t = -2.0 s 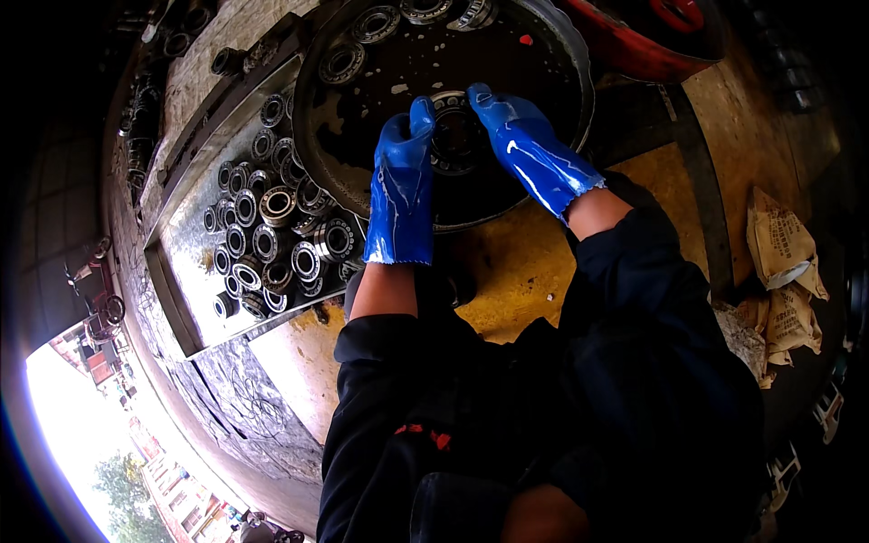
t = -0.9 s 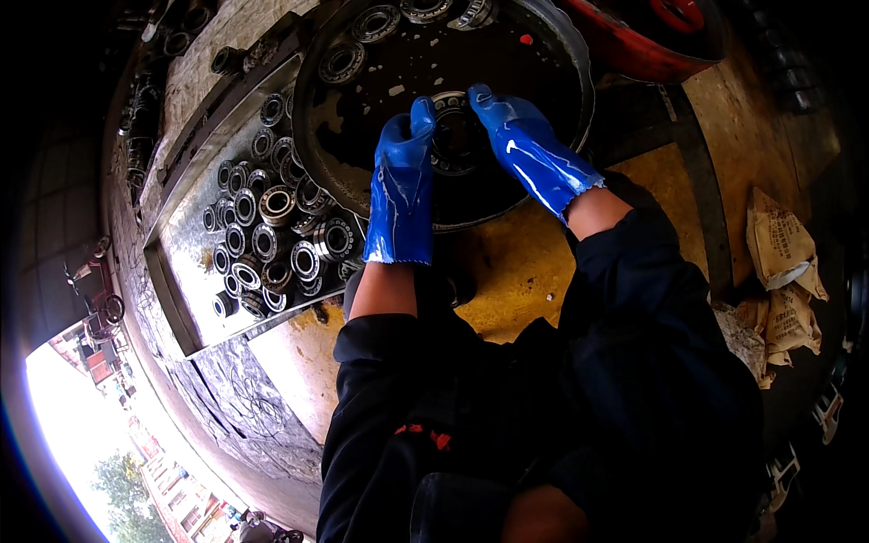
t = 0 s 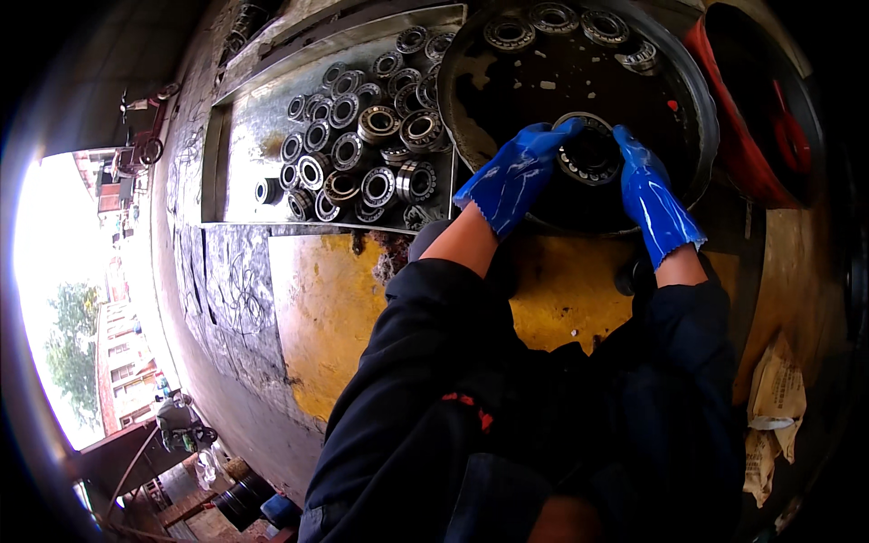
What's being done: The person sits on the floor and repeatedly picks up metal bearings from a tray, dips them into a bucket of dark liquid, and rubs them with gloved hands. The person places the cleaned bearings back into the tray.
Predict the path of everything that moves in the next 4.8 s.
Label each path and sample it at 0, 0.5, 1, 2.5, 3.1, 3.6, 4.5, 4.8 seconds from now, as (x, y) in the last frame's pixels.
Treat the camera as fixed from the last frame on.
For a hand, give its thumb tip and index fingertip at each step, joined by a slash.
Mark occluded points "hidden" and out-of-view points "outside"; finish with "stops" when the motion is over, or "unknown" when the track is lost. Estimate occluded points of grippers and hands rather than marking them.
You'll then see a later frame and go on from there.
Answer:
steel roller bearing: (587, 148) (379, 129) (350, 169) stops
steel roller bearing with brass cage: hidden hidden hidden (669, 152) hidden hidden (616, 170) (597, 184)
left hand: (580, 117)/(576, 132) (359, 121)/(357, 134) (469, 73)/(475, 70) (422, 62)/(438, 47) (425, 71)/(438, 54) (442, 61)/(456, 42) (416, 56)/(433, 42) (407, 66)/(427, 43)
right hand: (625, 121)/(617, 140) (625, 104)/(607, 114) (610, 115)/(592, 123) (676, 138)/(684, 142) (652, 151)/(658, 143) (650, 149)/(656, 146) (621, 161)/(628, 153) (596, 170)/(610, 171)

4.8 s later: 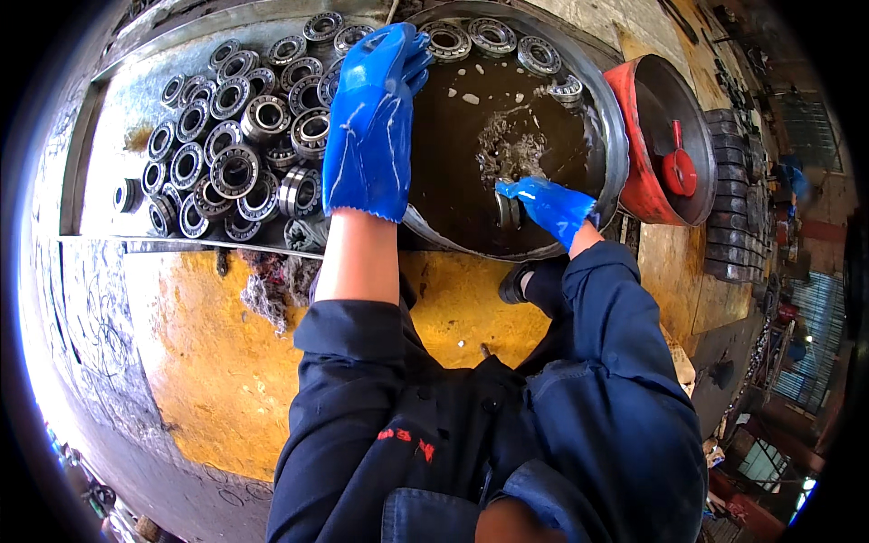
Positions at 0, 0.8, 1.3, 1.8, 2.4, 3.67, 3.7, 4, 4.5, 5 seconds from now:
steel roller bearing with brass cage: (508, 206) (506, 189) (508, 184) (508, 183) (516, 197) hidden hidden (532, 219) (544, 216) (555, 214)
left hand: (391, 54)/(408, 33) (421, 32)/(433, 27) (422, 31)/(432, 23) (440, 27)/(446, 23) (462, 33)/(457, 41) (429, 27)/(440, 31) (432, 24)/(443, 27) (430, 23)/(444, 29) (414, 29)/(430, 28) (195, 174)/(199, 142)
right hand: (512, 194)/(520, 194) (494, 195)/(511, 187) (498, 197)/(511, 184) (496, 194)/(505, 185) (505, 204)/(513, 199) (527, 218)/(524, 209) (529, 219)/(524, 209) (526, 203)/(530, 202) (533, 204)/(532, 203) (550, 209)/(558, 206)

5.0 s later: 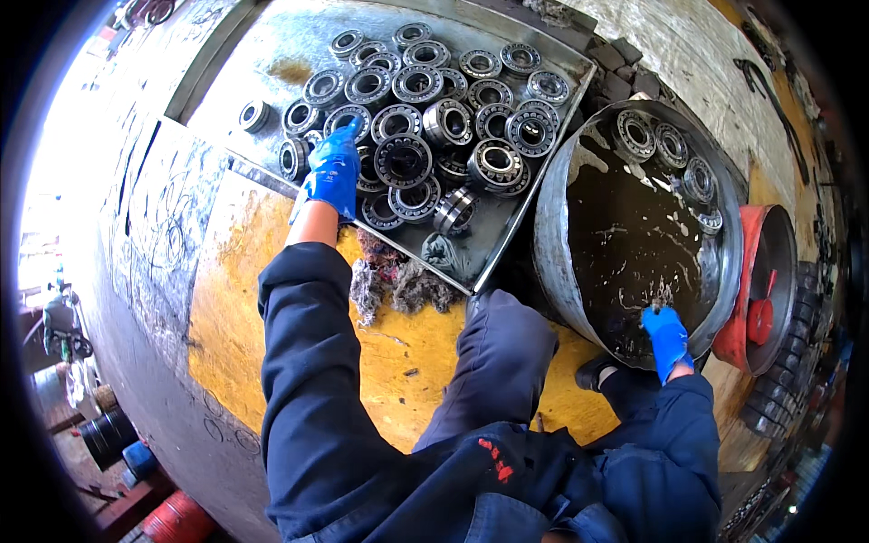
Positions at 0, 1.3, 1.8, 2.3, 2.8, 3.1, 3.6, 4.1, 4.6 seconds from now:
steel roller bearing with brass cage: (648, 319) (640, 313) (636, 314) (632, 316) (627, 317) hidden hidden hidden (630, 314)
left hand: (343, 148)/(358, 118) (329, 161)/(333, 150) (633, 196)/(639, 169) (592, 285)/(591, 267) (622, 280)/(620, 272) (668, 255)/(658, 250) (670, 243)/(661, 238) (671, 237)/(668, 235) (682, 238)/(655, 241)
right hand: (646, 313)/(653, 312) (633, 314)/(639, 314) (622, 303)/(625, 298) (629, 309)/(631, 303) (625, 309)/(628, 305) (628, 312)/(628, 306) (626, 311)/(627, 308) (638, 324)/(640, 310) (630, 319)/(631, 311)

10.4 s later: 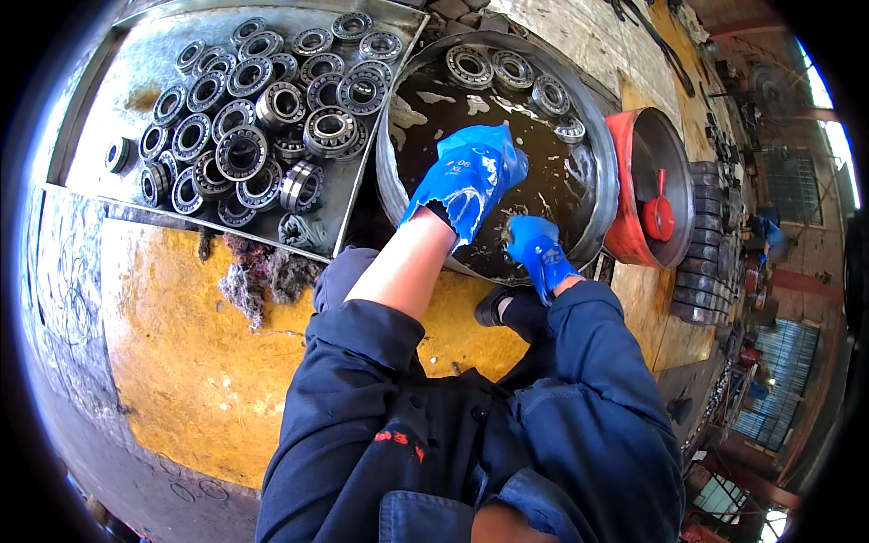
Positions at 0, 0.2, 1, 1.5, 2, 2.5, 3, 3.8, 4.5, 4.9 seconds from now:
left hand: (520, 156)/(499, 153) (510, 152)/(490, 151) (500, 163)/(503, 163) (509, 156)/(501, 154) (519, 156)/(503, 150) (515, 154)/(496, 149) (509, 155)/(500, 153) (512, 157)/(507, 151) (523, 157)/(500, 150) (514, 155)/(504, 150)

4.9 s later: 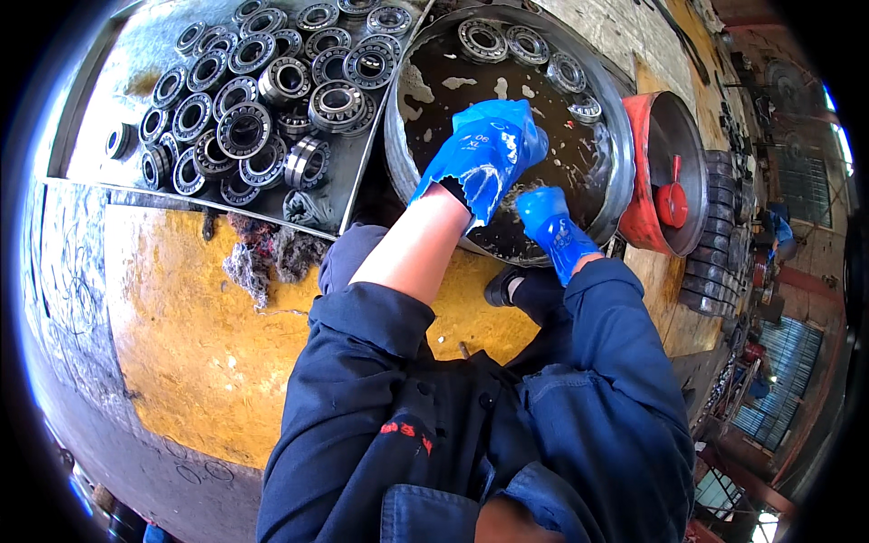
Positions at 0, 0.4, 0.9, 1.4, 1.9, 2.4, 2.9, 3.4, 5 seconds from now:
steel roller bearing with brass cage: (524, 210) (529, 206) (524, 205) (527, 208) (523, 208) (521, 207) (522, 209) (524, 209) (500, 211)
right hand: (523, 217)/(523, 210) (522, 208)/(525, 206) (520, 216)/(527, 209) (523, 214)/(528, 207) (524, 210)/(528, 208) (524, 213)/(524, 209) (517, 217)/(520, 208) (517, 214)/(525, 208) (499, 214)/(506, 206)

